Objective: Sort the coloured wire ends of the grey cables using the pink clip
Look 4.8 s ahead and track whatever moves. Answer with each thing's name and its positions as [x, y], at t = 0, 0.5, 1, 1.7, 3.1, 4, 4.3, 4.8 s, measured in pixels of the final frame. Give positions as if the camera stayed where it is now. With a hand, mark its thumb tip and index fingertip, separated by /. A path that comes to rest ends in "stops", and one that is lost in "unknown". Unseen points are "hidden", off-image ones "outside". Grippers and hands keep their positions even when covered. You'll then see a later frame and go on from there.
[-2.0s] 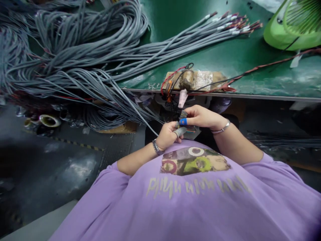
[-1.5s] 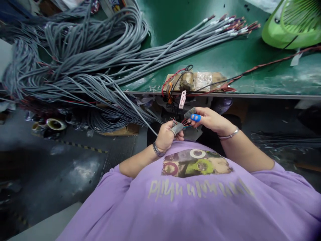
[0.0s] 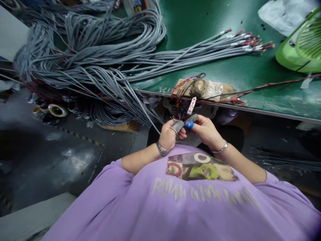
left hand: [184, 121]/[181, 125] [187, 123]/[182, 128] [190, 129]/[185, 133] [190, 126]/[186, 130] [190, 124]/[185, 128] [187, 129]/[184, 132] stops
right hand: [185, 124]/[189, 124] [185, 122]/[188, 123] [186, 121]/[187, 121] [201, 99]/[191, 110] [205, 92]/[188, 107] [183, 125]/[187, 124] [186, 123]/[187, 122] [190, 119]/[186, 121]

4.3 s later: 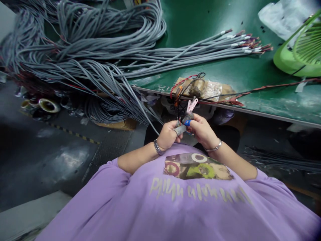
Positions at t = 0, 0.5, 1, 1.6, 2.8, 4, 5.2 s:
grey cable with coloured wire ends: [182, 126] [180, 125] [184, 119] [185, 118] [183, 118] [181, 124] [184, 117]
left hand: [187, 127]/[183, 131] [186, 127]/[181, 131] [188, 119]/[184, 123] [190, 119]/[185, 122] [189, 118]/[182, 123] [188, 126]/[182, 130] [191, 117]/[186, 123]
right hand: [184, 123]/[185, 122] [189, 118]/[185, 120] [199, 93]/[187, 105] [198, 92]/[189, 104] [199, 91]/[188, 103] [183, 121]/[184, 121] [199, 91]/[189, 104]

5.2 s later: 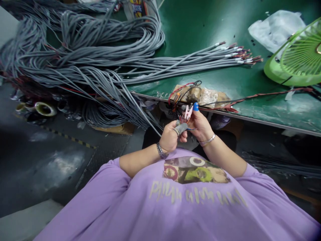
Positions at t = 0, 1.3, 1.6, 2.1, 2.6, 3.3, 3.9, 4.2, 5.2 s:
grey cable with coloured wire ends: [182, 123] [181, 127] [180, 124] [182, 124] [178, 124] [179, 123] [179, 130] [182, 135] [178, 129]
left hand: [189, 124]/[184, 129] [185, 127]/[181, 132] [185, 125]/[181, 130] [188, 125]/[183, 130] [184, 124]/[179, 129] [185, 123]/[180, 129] [184, 131]/[180, 135] [191, 138]/[185, 140] [184, 130]/[180, 136]
right hand: [196, 98]/[187, 110] [196, 100]/[185, 110] [193, 101]/[185, 112] [196, 98]/[186, 109] [192, 105]/[186, 113] [193, 101]/[186, 110] [185, 128]/[185, 127] [182, 132]/[184, 132] [186, 124]/[185, 126]

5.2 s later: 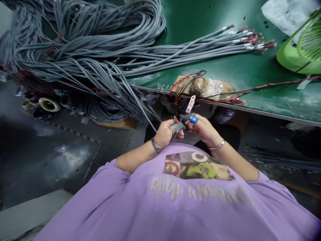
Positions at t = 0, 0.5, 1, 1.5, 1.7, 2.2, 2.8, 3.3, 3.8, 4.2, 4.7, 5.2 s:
grey cable with coloured wire ends: [180, 123] [179, 123] [179, 124] [180, 125] [179, 125] [178, 123] [177, 124] [177, 124] [175, 122] [175, 121] [176, 118] [182, 116]
left hand: [186, 123]/[182, 130] [187, 124]/[183, 130] [188, 127]/[183, 129] [189, 127]/[184, 129] [188, 126]/[184, 129] [185, 123]/[182, 127] [184, 124]/[181, 130] [185, 126]/[181, 131] [179, 121]/[177, 126] [179, 119]/[177, 124] [182, 120]/[178, 124] [187, 118]/[183, 123]
right hand: [188, 117]/[187, 120] [181, 120]/[186, 122] [180, 121]/[184, 122] [181, 121]/[183, 123] [180, 123]/[183, 122] [182, 119]/[185, 121] [187, 117]/[186, 121] [179, 122]/[182, 123] [181, 122]/[183, 121] [181, 122]/[184, 122] [199, 105]/[192, 114] [199, 96]/[187, 107]

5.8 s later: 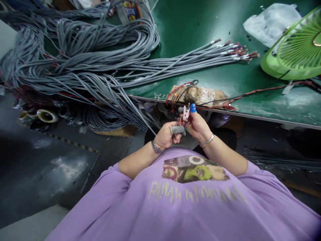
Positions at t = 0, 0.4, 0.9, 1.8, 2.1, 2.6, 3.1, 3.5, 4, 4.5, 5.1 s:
grey cable with coloured wire ends: [181, 125] [181, 124] [178, 127] [180, 125] [178, 127] [178, 124] [178, 125] [177, 130] stops
left hand: [185, 127]/[182, 131] [186, 127]/[182, 130] [182, 129]/[179, 134] [185, 128]/[182, 132] [183, 128]/[180, 132] [183, 125]/[180, 129] [184, 126]/[180, 131] [185, 132]/[180, 136] [185, 134]/[180, 137] [185, 133]/[180, 137] [182, 130]/[178, 134]
right hand: [193, 101]/[185, 112] [193, 101]/[183, 111] [192, 103]/[183, 111] [194, 99]/[183, 111] [191, 103]/[184, 111] [194, 100]/[182, 112] [197, 101]/[184, 113] [180, 131]/[181, 127] [178, 129]/[182, 129] [185, 123]/[187, 122] [180, 130]/[181, 127]

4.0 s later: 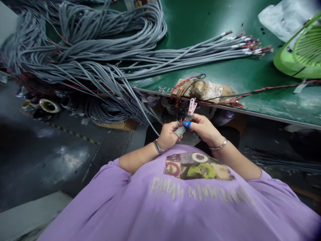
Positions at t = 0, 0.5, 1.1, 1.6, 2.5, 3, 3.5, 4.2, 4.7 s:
grey cable with coloured wire ends: [181, 126] [182, 125] [180, 124] [181, 125] [182, 119] [182, 119] [180, 124] [180, 124] [178, 122]
left hand: [188, 129]/[184, 132] [189, 128]/[183, 132] [186, 125]/[181, 129] [187, 128]/[182, 132] [189, 120]/[186, 124] [188, 121]/[184, 125] [186, 125]/[183, 129] [187, 125]/[182, 130] [183, 123]/[181, 128]
right hand: [182, 124]/[185, 124] [190, 118]/[192, 118] [184, 125]/[185, 122] [196, 111]/[197, 112] [200, 97]/[188, 109] [202, 95]/[188, 107] [196, 115]/[190, 124] [190, 124]/[189, 124] [187, 118]/[191, 121]

